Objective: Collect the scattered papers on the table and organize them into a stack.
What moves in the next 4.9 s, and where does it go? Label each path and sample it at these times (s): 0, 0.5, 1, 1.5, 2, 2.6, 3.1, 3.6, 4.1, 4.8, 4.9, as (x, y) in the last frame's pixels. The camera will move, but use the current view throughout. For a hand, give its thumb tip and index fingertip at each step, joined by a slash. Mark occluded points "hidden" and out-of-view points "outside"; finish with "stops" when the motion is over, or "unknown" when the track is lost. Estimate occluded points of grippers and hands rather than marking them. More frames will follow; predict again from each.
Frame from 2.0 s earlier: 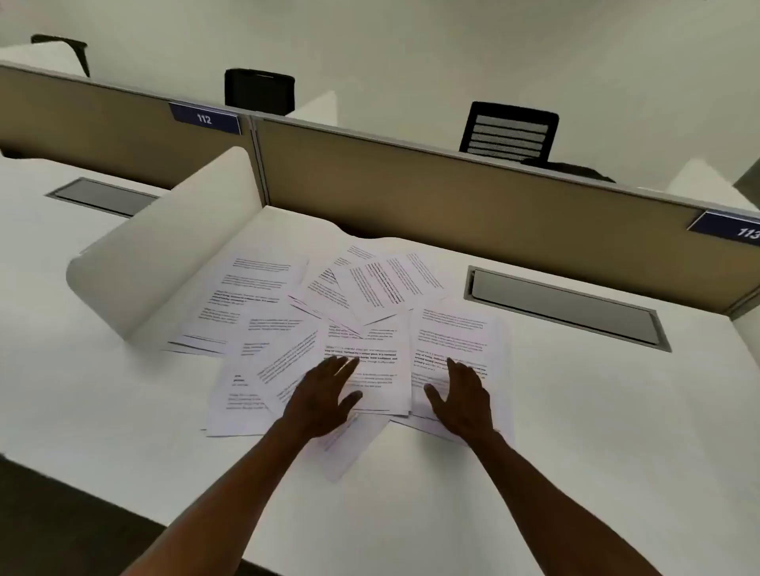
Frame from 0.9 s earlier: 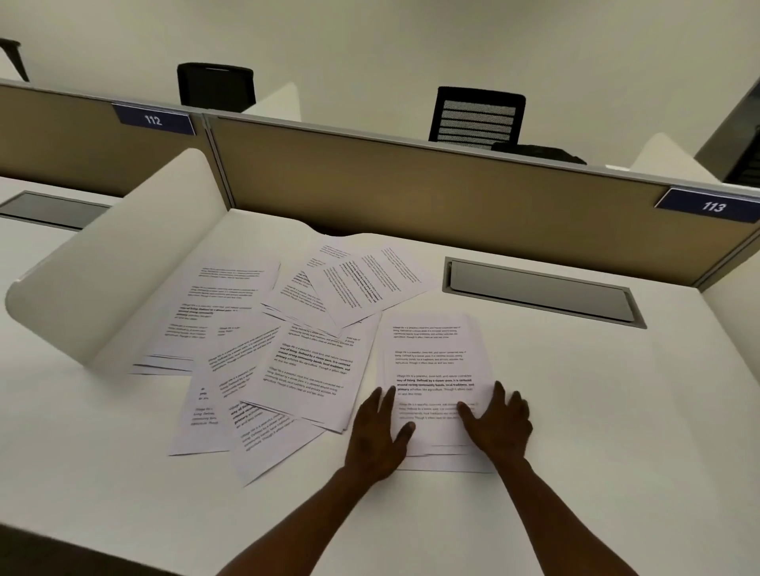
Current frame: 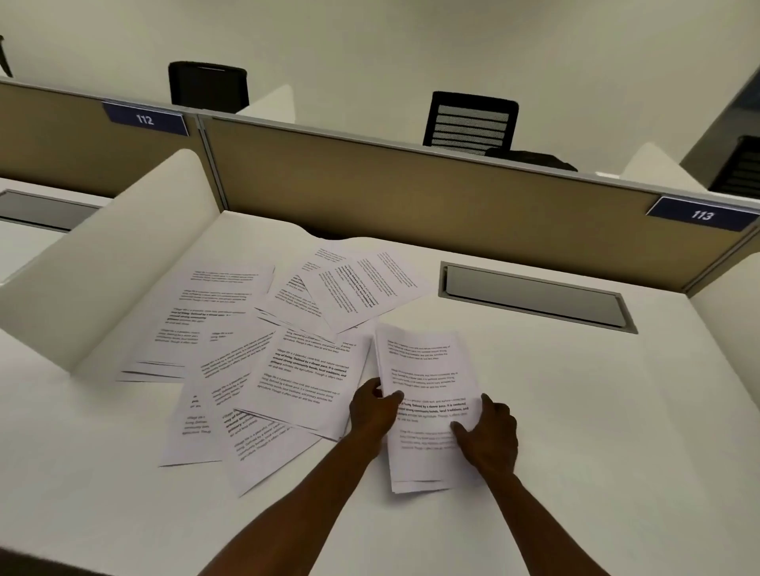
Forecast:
printed paper sheets: (306, 374) (306, 374) (306, 374) (306, 374) (306, 374) (316, 368) (317, 369) (358, 380) (433, 403) (410, 412) (410, 412)
printed paper sheet: (241, 398) (241, 398) (241, 398) (241, 398) (241, 398) (241, 398) (241, 398) (241, 398) (270, 395) (227, 407) (239, 404)
printed paper sheet: (194, 416) (194, 416) (194, 416) (194, 416) (194, 416) (194, 416) (194, 416) (194, 416) (194, 423) (166, 413) (180, 410)
left hand: (401, 392)/(389, 381) (387, 405)/(389, 366) (387, 399)/(382, 375) (376, 392)/(370, 364) (290, 377)/(261, 354) (283, 389)/(240, 369) (291, 373)/(284, 362) (327, 416)/(310, 403) (284, 437)/(251, 415) (234, 429)/(175, 412) (245, 428)/(188, 408)
right hand: (451, 422)/(485, 397) (441, 422)/(477, 402) (450, 405)/(478, 395) (455, 393)/(461, 377) (469, 408)/(482, 390) (333, 443)/(341, 399) (328, 428)/(347, 392) (390, 403)/(388, 379) (466, 422)/(472, 400) (296, 433)/(313, 386) (293, 440)/(309, 392)

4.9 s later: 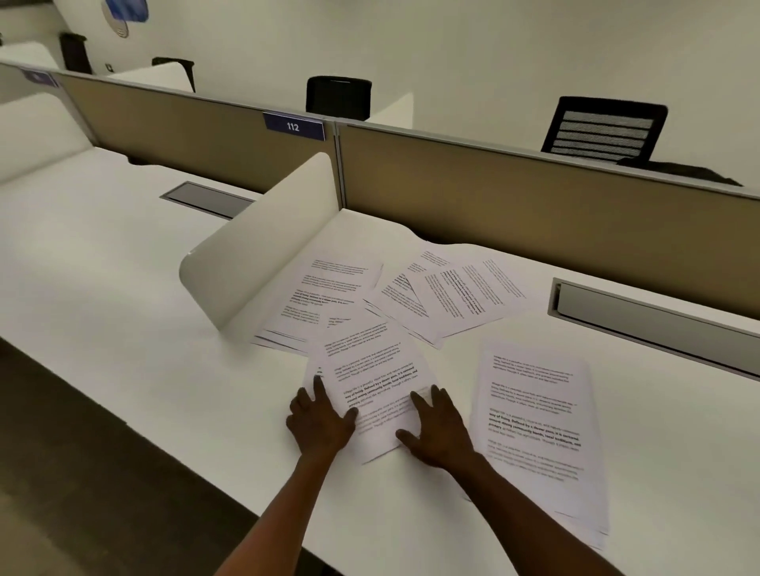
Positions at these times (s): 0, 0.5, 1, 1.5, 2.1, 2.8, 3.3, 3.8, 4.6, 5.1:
printed paper sheet: (370, 382) (377, 379) (372, 379) (395, 398) (510, 410) (557, 433) (550, 411) (550, 411) (550, 411) hidden
printed paper sheet: (473, 293) (473, 293) (473, 293) (473, 293) (473, 293) (473, 293) (485, 288) (482, 294) (515, 345) (550, 415)
printed paper sheets: (406, 291) (406, 291) (406, 291) (406, 291) (406, 291) (406, 291) (406, 291) (406, 291) (406, 291) (438, 287)
left hand: (358, 406)/(314, 376) (362, 391)/(318, 369) (348, 384)/(333, 358) (345, 400)/(350, 391) (455, 401)/(444, 377) (496, 403)/(477, 373) (478, 335)/(473, 307) (456, 333)/(474, 305) (492, 362)/(484, 339) (455, 341)/(436, 323)
right hand: (398, 430)/(417, 388) (391, 434)/(410, 392) (394, 437)/(405, 408) (422, 395)/(437, 388) (547, 408)/(552, 394) (597, 456)/(620, 448) (553, 427)/(568, 409) (509, 387)/(520, 373) (542, 364)/(551, 357) (591, 438)/(613, 424)

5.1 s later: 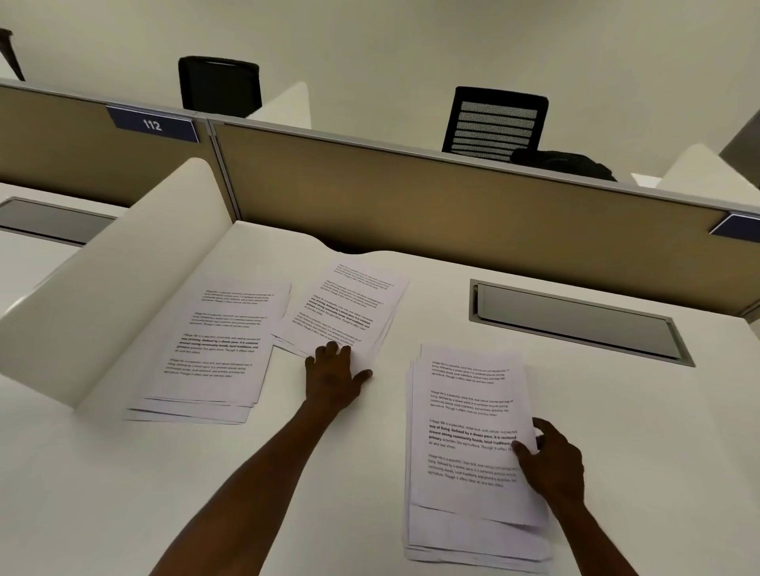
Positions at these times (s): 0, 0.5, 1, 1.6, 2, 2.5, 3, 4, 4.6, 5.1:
printed paper sheets: (342, 311) (345, 312) (341, 351) (364, 347) (404, 397) (512, 408) (518, 424) (476, 443) (474, 431) (474, 431)
printed paper sheet: (216, 342) (216, 342) (216, 342) (216, 342) (216, 342) (216, 342) (216, 342) (216, 342) (219, 348) (226, 354)
left hand: (368, 370)/(346, 351) (355, 360)/(345, 346) (366, 418)/(354, 402) (317, 371)/(310, 352) (370, 402)/(356, 382) (422, 421)/(416, 414) (420, 428)/(383, 403) (286, 420)/(264, 393) (246, 414)/(233, 394) (250, 427)/(233, 401)
right hand: (513, 446)/(529, 424) (420, 393)/(433, 375) (362, 358)/(378, 364) (413, 384)/(413, 359) (439, 391)/(460, 366) (551, 422)/(563, 401) (558, 436)/(558, 417) (516, 443)/(537, 423) (306, 426)/(323, 409) (255, 408)/(258, 409)

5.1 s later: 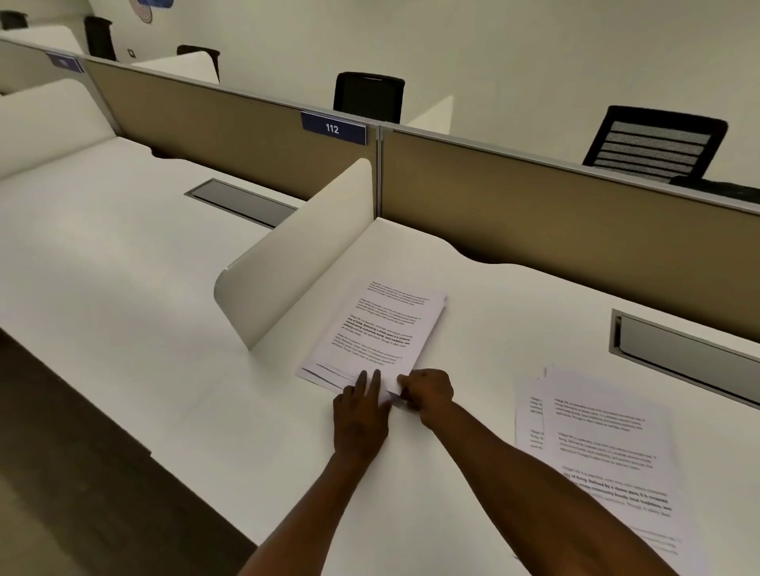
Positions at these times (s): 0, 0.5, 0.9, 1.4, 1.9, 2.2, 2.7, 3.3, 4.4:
printed paper sheet: (380, 330) (407, 338) (477, 358) (559, 432) (666, 487) (663, 493) (660, 485) stops
printed paper sheets: (321, 379) (321, 379) (321, 379) (321, 379) (321, 379) (321, 379) (383, 348) (425, 391) (572, 455)
left hand: (389, 400)/(374, 373) (391, 407)/(366, 369) (423, 399)/(398, 368) (499, 440)/(488, 412) (575, 504)/(566, 467) (543, 470)/(517, 436) (395, 394)/(369, 366) (431, 422)/(417, 388) (479, 419)/(470, 382)
right hand: (395, 384)/(400, 385) (443, 382)/(442, 373) (520, 405)/(521, 388) (588, 458)/(591, 445) (687, 529)/(694, 514) (683, 536)/(702, 526) (538, 458)/(550, 433) (438, 395)/(438, 412) (543, 431)/(552, 402)

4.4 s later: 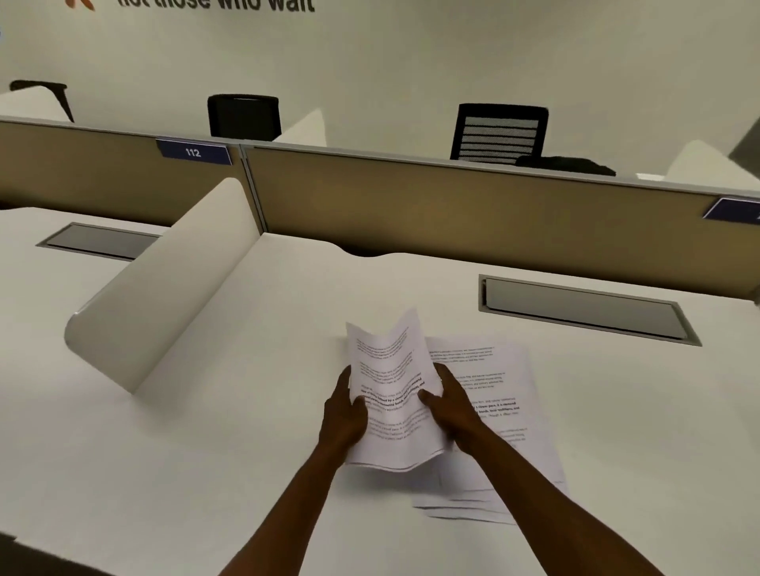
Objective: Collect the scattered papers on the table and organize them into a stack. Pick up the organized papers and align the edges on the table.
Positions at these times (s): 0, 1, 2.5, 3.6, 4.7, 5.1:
stack of printed papers: (489, 422) (482, 422) (475, 441) (465, 394) (462, 366) (464, 367)
printed paper sheets: (392, 394) (473, 415) hidden hidden hidden hidden
left hand: (362, 395)/(352, 364) (443, 422)/(411, 395) (441, 406)/(407, 396) (417, 379)/(420, 361) (418, 363)/(395, 330) (417, 356)/(399, 332)
right hand: (418, 389)/(424, 363) (517, 412)/(557, 409) (500, 414)/(523, 417) (502, 385)/(504, 363) (491, 365)/(514, 343) (511, 344)/(516, 332)

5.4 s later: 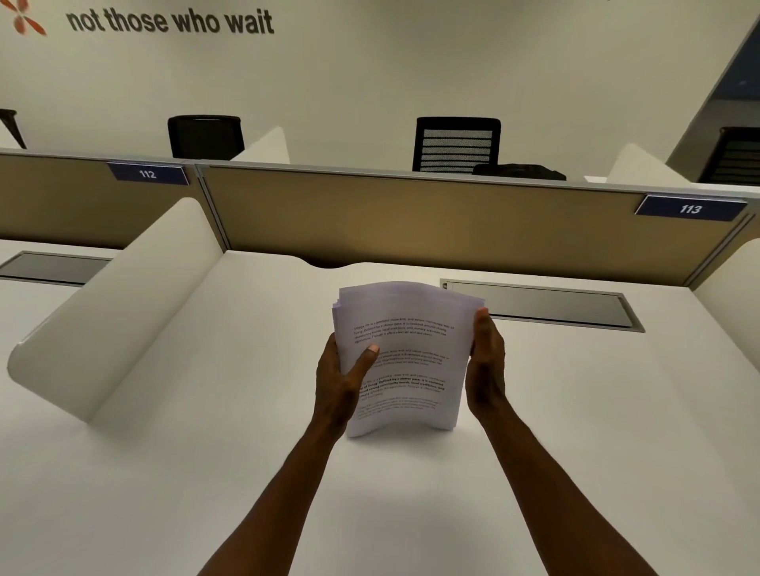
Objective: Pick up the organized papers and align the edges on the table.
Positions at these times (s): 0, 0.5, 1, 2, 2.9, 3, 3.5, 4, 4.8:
stack of printed papers: (406, 362) (401, 366) (401, 366) (400, 370) (404, 366) (387, 366) (394, 383) (398, 404) (396, 403)
left hand: (375, 347)/(361, 328) (352, 297)/(347, 306) (352, 318)/(354, 318) (347, 382)/(357, 359) (369, 329)/(368, 325) (360, 332)/(360, 337) (333, 362)/(338, 360) (340, 388)/(342, 384) (336, 392)/(336, 386)
right hand: (482, 308)/(453, 317) (460, 311)/(449, 328) (444, 336)/(450, 324) (442, 383)/(442, 359) (441, 345)/(434, 337) (440, 345)/(443, 328) (449, 372)/(449, 362) (448, 397)/(452, 385) (444, 409)/(449, 391)

